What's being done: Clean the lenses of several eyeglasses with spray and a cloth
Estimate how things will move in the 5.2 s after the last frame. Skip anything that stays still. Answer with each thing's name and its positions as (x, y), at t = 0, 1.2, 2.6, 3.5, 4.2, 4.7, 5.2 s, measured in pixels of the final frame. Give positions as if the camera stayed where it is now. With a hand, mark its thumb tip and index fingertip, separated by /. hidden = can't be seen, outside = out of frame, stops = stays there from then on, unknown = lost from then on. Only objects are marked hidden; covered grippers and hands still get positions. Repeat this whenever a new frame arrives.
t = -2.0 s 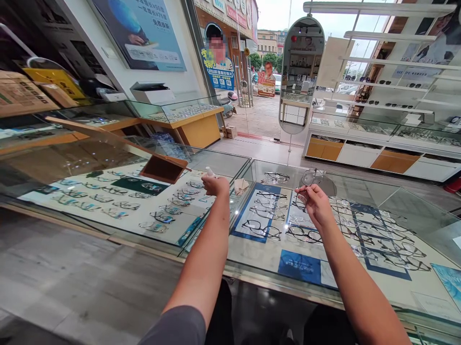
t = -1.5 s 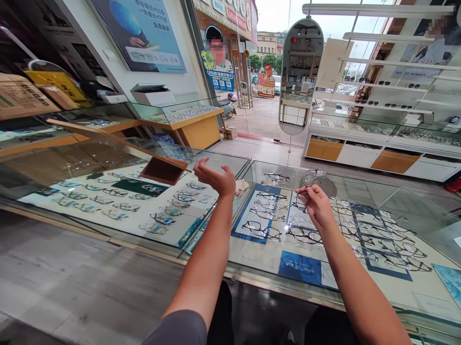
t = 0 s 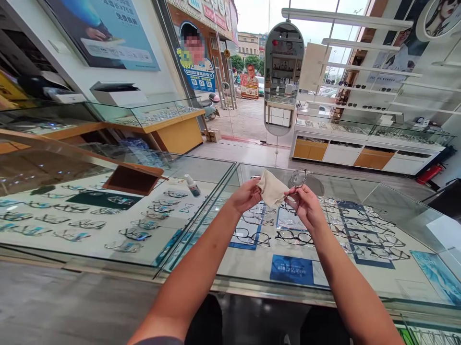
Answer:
beige cleaning cloth: (271, 188) hidden (282, 200) (282, 202) (273, 197) (281, 201) (289, 202)

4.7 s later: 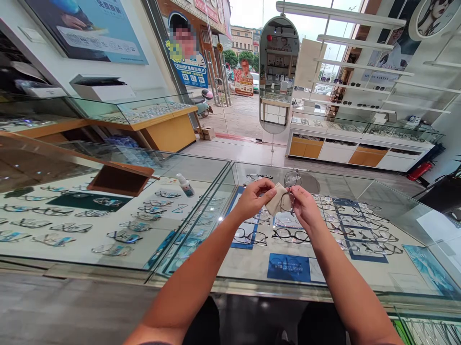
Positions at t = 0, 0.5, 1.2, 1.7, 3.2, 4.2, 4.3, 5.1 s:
beige cleaning cloth: (277, 199) (285, 200) (284, 204) (283, 207) (285, 206) (288, 208) (288, 208) (283, 205)
left hand: (279, 189)/(274, 193) (284, 193)/(278, 193) (290, 202)/(286, 205) (289, 206)/(291, 209) (298, 209)/(292, 206) (293, 205)/(297, 205) (294, 208)/(297, 205) (288, 195)/(290, 203)

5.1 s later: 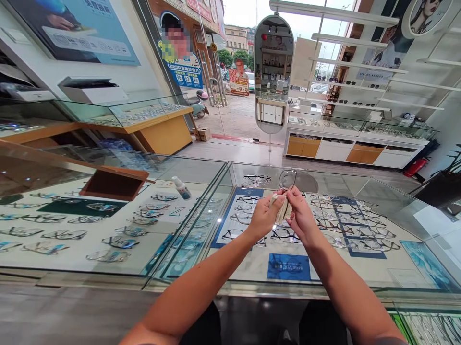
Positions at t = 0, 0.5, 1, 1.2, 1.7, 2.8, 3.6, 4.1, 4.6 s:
beige cleaning cloth: (281, 205) (273, 193) (271, 193) (272, 193) (273, 193) (268, 195) (267, 196) (238, 178) (228, 189)
dark thin-framed eyeglasses: (286, 190) (287, 191) (280, 201) (280, 202) (281, 201) (276, 204) (274, 205) (282, 192) (285, 191)
left hand: (286, 195)/(288, 202) (264, 178)/(276, 188) (266, 178)/(280, 189) (268, 179)/(281, 191) (279, 193)/(280, 190) (269, 180)/(271, 194) (275, 184)/(274, 190) (231, 161)/(236, 171) (221, 170)/(216, 173)
right hand: (286, 190)/(288, 197) (288, 190)/(291, 196) (278, 199)/(286, 204) (278, 199)/(286, 204) (282, 196)/(288, 203) (275, 202)/(276, 209) (274, 202)/(272, 207) (286, 192)/(283, 193) (290, 188)/(286, 189)

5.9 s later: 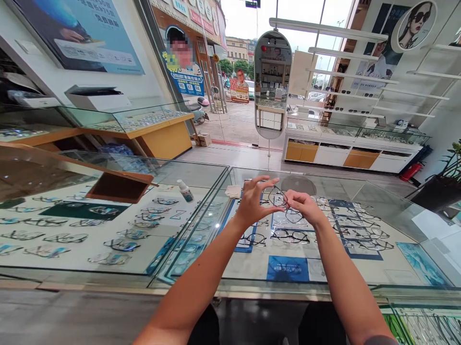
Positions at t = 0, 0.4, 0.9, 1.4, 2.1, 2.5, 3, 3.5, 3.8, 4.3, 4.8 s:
dark thin-framed eyeglasses: (285, 205) (285, 206) (276, 189) (286, 153) (284, 157) (286, 161) stops
left hand: (285, 205)/(274, 187) (284, 209)/(271, 189) (272, 191)/(248, 178) (279, 158)/(242, 144) (274, 168)/(242, 147) (274, 173)/(243, 148) (274, 172)/(248, 147) (274, 171)/(245, 149) (273, 171)/(244, 151) (274, 172)/(242, 158) (276, 172)/(238, 155)
right hand: (288, 201)/(289, 209) (287, 203)/(290, 211) (292, 195)/(289, 187) (297, 169)/(306, 150) (307, 171)/(315, 149) (311, 174)/(319, 148) (315, 175)/(324, 150) (316, 177)/(326, 150) (315, 177)/(325, 150) stops

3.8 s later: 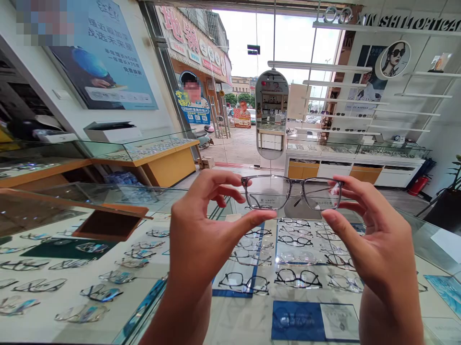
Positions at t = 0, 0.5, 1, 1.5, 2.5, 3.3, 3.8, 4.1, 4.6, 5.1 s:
dark thin-framed eyeglasses: (293, 193) (293, 195) (290, 194) (290, 190) (294, 181) (294, 180) (295, 182) (292, 183) (292, 182) (294, 180)
left hand: (274, 206)/(242, 186) (275, 207)/(240, 193) (277, 210)/(235, 191) (275, 210)/(239, 186) (278, 195)/(248, 174) (275, 194)/(249, 174) (277, 197)/(254, 176) (281, 199)/(256, 172) (280, 196)/(248, 170) (283, 195)/(246, 168)
right hand: (323, 209)/(331, 179) (325, 211)/(331, 179) (323, 212)/(329, 180) (320, 207)/(326, 176) (321, 199)/(329, 168) (321, 200)/(330, 169) (322, 203)/(332, 170) (320, 206)/(331, 172) (319, 207)/(331, 173) (323, 201)/(333, 165)

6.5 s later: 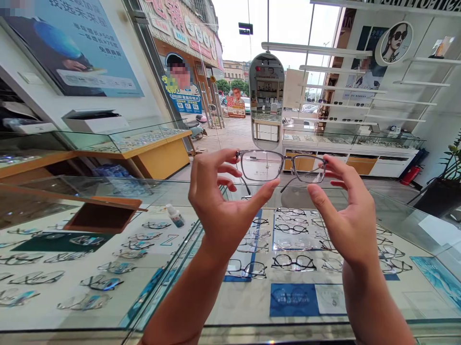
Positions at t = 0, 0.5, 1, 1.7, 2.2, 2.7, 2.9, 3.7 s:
left hand: (277, 180)/(241, 153) (278, 181)/(243, 151) (277, 176)/(247, 149) (277, 174)/(253, 149) (281, 174)/(256, 145) (276, 177)/(243, 151) (276, 177)/(245, 151) (287, 182)/(252, 145)
right hand: (309, 186)/(319, 156) (311, 185)/(321, 156) (314, 185)/(327, 155) (314, 184)/(325, 153) (311, 190)/(326, 154) (328, 172)/(324, 149) (334, 171)/(326, 154) (340, 169)/(332, 166)

